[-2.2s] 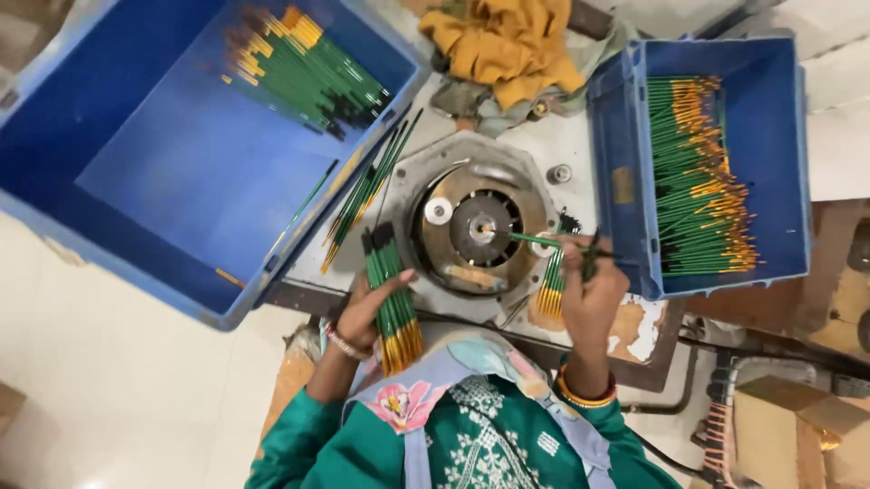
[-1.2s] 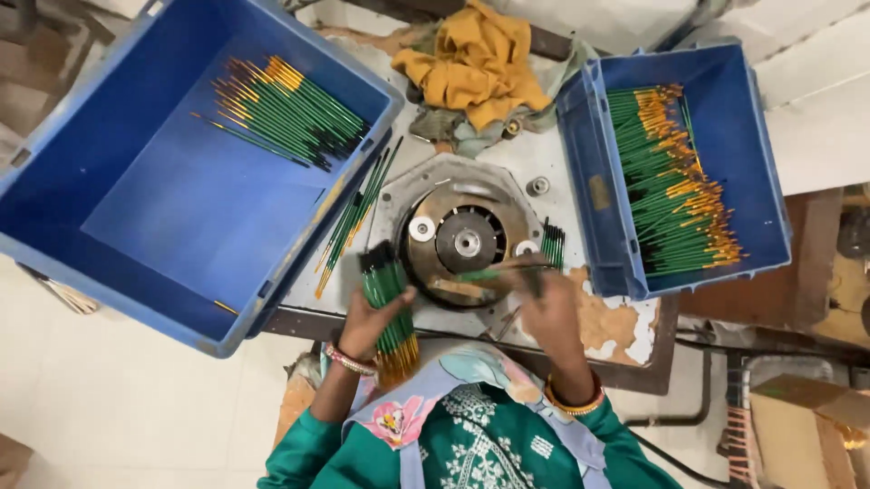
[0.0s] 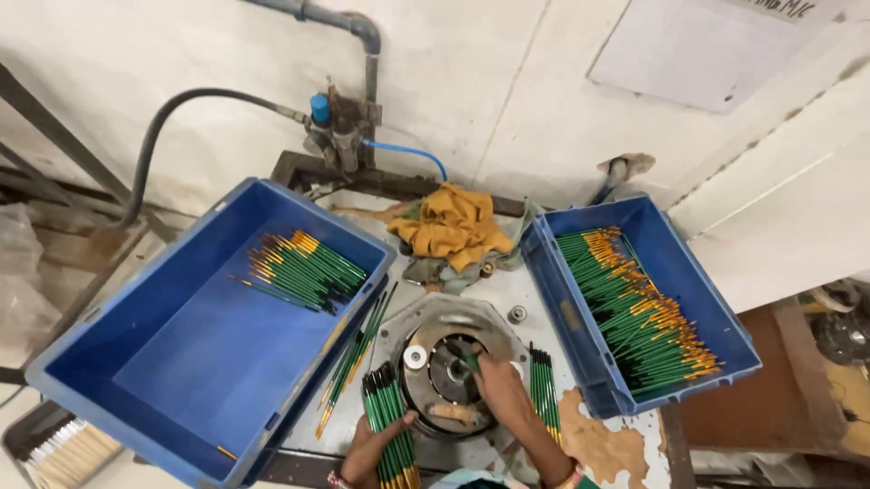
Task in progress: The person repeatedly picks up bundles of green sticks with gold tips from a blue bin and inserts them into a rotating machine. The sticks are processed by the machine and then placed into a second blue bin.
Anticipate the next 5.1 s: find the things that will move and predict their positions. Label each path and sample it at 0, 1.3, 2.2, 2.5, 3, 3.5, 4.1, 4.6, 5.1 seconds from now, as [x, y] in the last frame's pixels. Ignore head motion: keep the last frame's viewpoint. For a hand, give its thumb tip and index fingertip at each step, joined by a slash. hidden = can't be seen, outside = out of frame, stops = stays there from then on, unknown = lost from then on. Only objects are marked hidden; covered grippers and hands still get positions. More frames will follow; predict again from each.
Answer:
bundle of green gold-tipped brushes: [390, 428] [376, 416] [391, 422] [378, 421] [388, 409] [399, 427] [379, 436] [391, 429] [388, 454]
small bunch of green brushes: [470, 363] [467, 369] [492, 386] [466, 370] [469, 366] [445, 412] [468, 367] [479, 348] [532, 382]
left hand: [408, 417]/[404, 412] [395, 420]/[391, 415] [415, 429]/[411, 410] [397, 415]/[392, 414] [413, 428]/[403, 410] [418, 445]/[412, 416] [390, 427]/[390, 425] [413, 435]/[408, 417] [398, 442]/[398, 429]
right hand: [478, 375]/[482, 362] [469, 378]/[470, 356] [470, 387]/[474, 372] [470, 377]/[471, 352] [471, 378]/[471, 359] [436, 401]/[445, 392] [470, 378]/[472, 356] [456, 368]/[462, 352] [500, 370]/[505, 366]

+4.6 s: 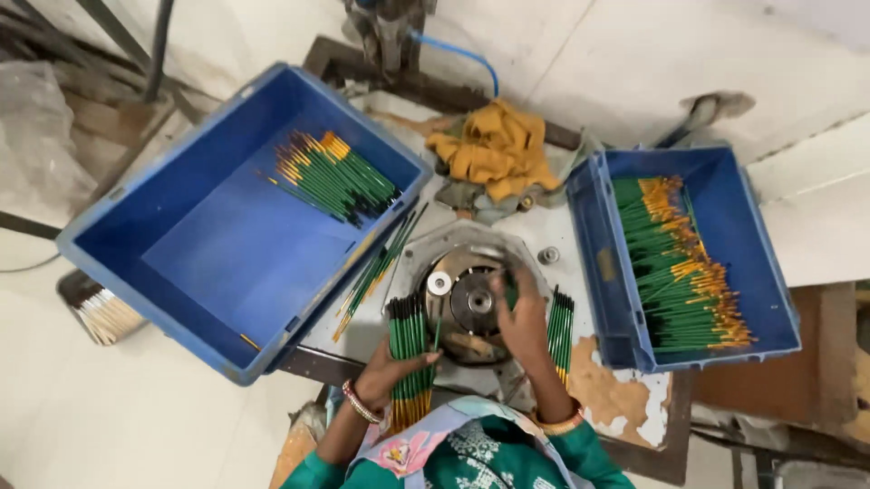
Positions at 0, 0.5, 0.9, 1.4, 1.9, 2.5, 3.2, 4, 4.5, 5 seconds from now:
bundle of green gold-tipped brushes: [411, 356] [405, 377] [399, 373] [423, 373] [396, 370] [399, 375] [405, 369] [418, 365] [396, 367] [404, 362]
small bunch of green brushes: [510, 292] [561, 336] [494, 315] [472, 363] [508, 314] [498, 318] [536, 326] [462, 362] [496, 314] [486, 316]
left hand: [432, 366]/[428, 347] [416, 368]/[416, 355] [412, 360]/[411, 352] [441, 381]/[438, 363] [412, 363]/[412, 351] [413, 362]/[412, 357] [423, 356]/[419, 349] [437, 377]/[435, 363] [415, 356]/[410, 346] [425, 363]/[420, 351]
right hand: [483, 309]/[491, 293] [530, 319]/[535, 315] [494, 325]/[503, 315] [459, 362]/[466, 348] [507, 322]/[516, 311] [496, 326]/[500, 307] [517, 332]/[521, 322] [451, 365]/[461, 348] [495, 324]/[501, 298] [492, 322]/[492, 298]

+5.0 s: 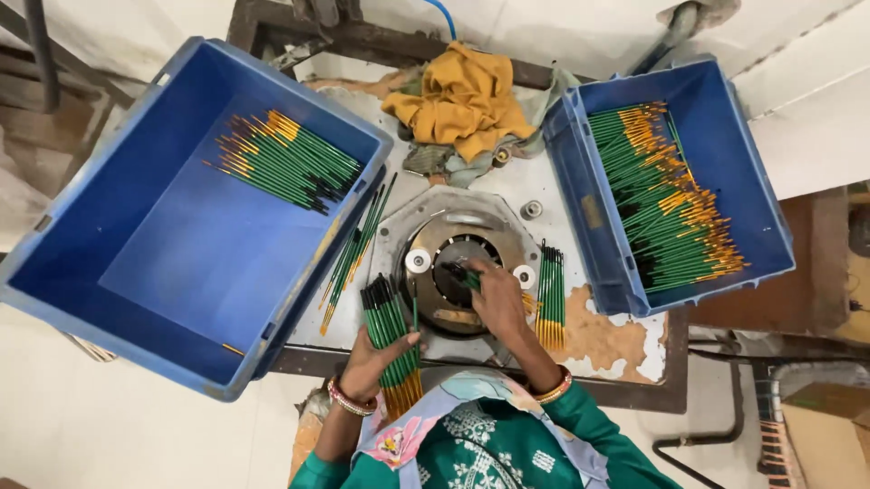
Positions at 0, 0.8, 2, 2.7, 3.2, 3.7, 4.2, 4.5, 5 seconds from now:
bundle of green gold-tipped brushes: [391, 344] [387, 353] [430, 357] [386, 349] [237, 209] hidden hidden hidden hidden
large bundle of green gold-tipped brushes: [288, 162] [288, 162] [288, 162] [288, 162] [288, 162] [280, 142] [248, 211] [228, 249] [216, 253]
small bunch of green brushes: [470, 281] [478, 282] [508, 319] [641, 253] [670, 255] [674, 255] [684, 257] stops
left hand: [413, 342]/[407, 329] [398, 338]/[396, 329] [452, 351]/[457, 338] [401, 331]/[393, 313] [249, 192]/[231, 169] [330, 162]/[340, 142] [289, 191]/[284, 173] [249, 225]/[218, 204] [216, 212]/[210, 211]
right hand: [477, 286]/[474, 262] [477, 290]/[479, 266] [484, 310]/[489, 310] [624, 257]/[633, 238] [659, 244]/[669, 243] [658, 245]/[665, 249] [666, 248]/[674, 249] [668, 250]/[676, 254] [665, 243]/[673, 243]

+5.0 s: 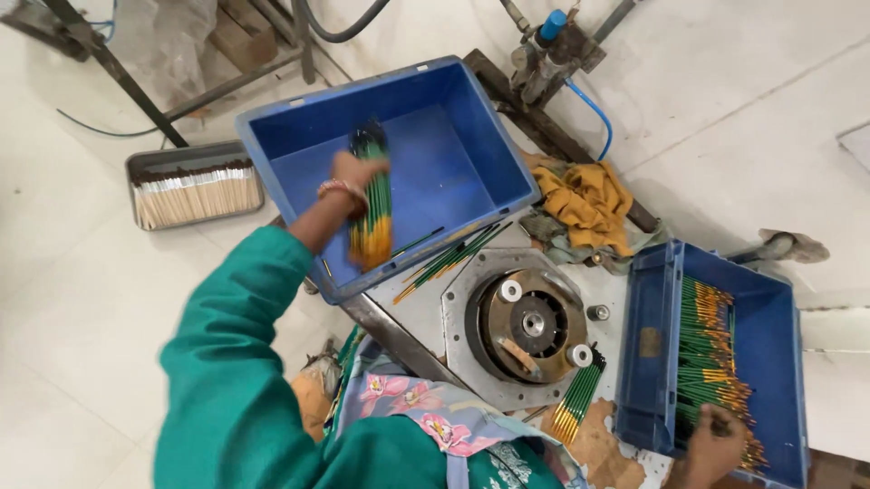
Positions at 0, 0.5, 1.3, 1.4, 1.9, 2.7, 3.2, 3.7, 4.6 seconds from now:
large bundle of green gold-tipped brushes: [370, 197] [484, 369] [476, 362] [465, 329] [452, 356] [481, 363] [453, 363] stops
small bunch of green brushes: hidden hidden [516, 362] [577, 337] [539, 334] [521, 362] [519, 357] [602, 357] [487, 347]
left hand: [391, 170]/[381, 167] [488, 348]/[495, 334] [479, 355]/[484, 329] [470, 326]/[468, 313] [459, 343]/[462, 329] [494, 373]/[504, 339] [459, 350]/[464, 333] [456, 346]/[458, 331] [457, 360]/[460, 335]
right hand: [703, 406]/[709, 411] [499, 307]/[509, 280] [537, 362]/[531, 355] [588, 348]/[579, 350] [540, 338]/[543, 342] [526, 368]/[524, 364] [521, 355]/[530, 348] [622, 351]/[599, 353] [482, 340]/[486, 332]

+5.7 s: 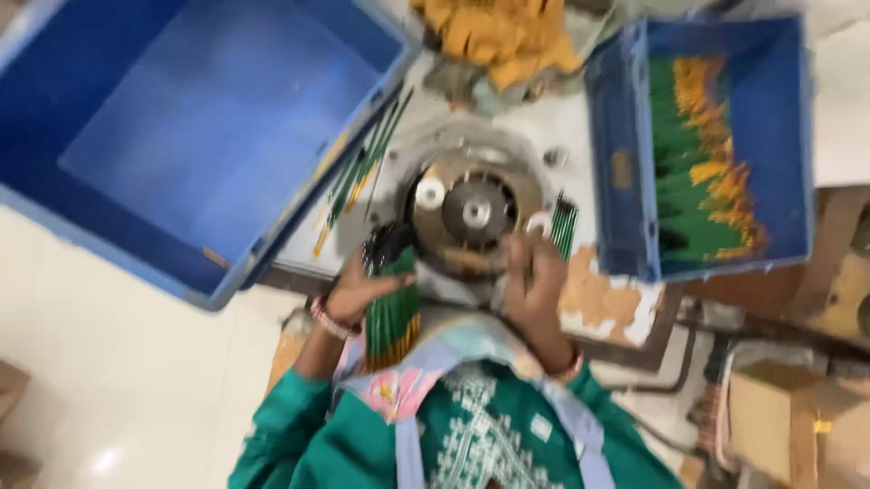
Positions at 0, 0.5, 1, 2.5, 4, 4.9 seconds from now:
large bundle of green gold-tipped brushes: [391, 299] [375, 288] [391, 284] [403, 286] [396, 286] [392, 283]
small bunch of green brushes: [527, 265] [581, 241] [491, 206] [502, 206] [511, 224] [491, 214]
left hand: [403, 277]/[401, 246] [388, 252]/[380, 233] [407, 271]/[402, 252] [425, 270]/[425, 235] [417, 263]/[411, 232] [404, 264]/[403, 240]
right hand: [491, 238]/[483, 226] [552, 223]/[548, 213] [492, 219]/[488, 204] [488, 204]/[501, 195] [501, 223]/[495, 208] [494, 229]/[495, 203]

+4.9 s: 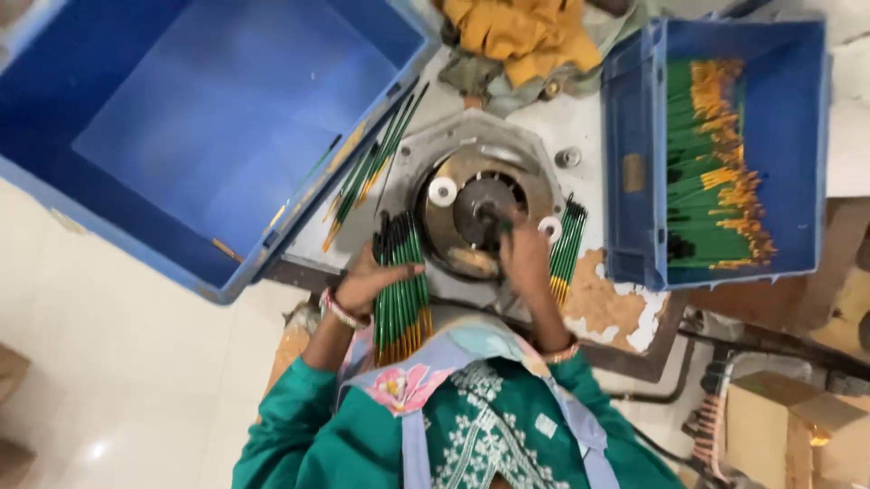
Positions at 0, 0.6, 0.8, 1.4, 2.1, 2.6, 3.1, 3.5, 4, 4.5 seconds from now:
small bunch of green brushes: [500, 223] [539, 233] [509, 217] [487, 259] [508, 221] [549, 265] [554, 229] [499, 228] [529, 217] [526, 225]
left hand: [413, 268]/[412, 245] [418, 254]/[412, 237] [407, 255]/[403, 237] [442, 282]/[441, 244] [411, 267]/[409, 250] [426, 262]/[419, 234] [394, 253]/[397, 245] [400, 256]/[399, 251] [396, 265]/[395, 246] [424, 286]/[423, 256]
right hand: [502, 239]/[504, 212] [519, 230]/[529, 216] [505, 231]/[514, 203] [484, 266]/[487, 246] [505, 237]/[514, 218] [522, 251]/[525, 243] [532, 228]/[544, 225] [498, 237]/[507, 209] [516, 232]/[525, 212] [510, 210]/[508, 216]

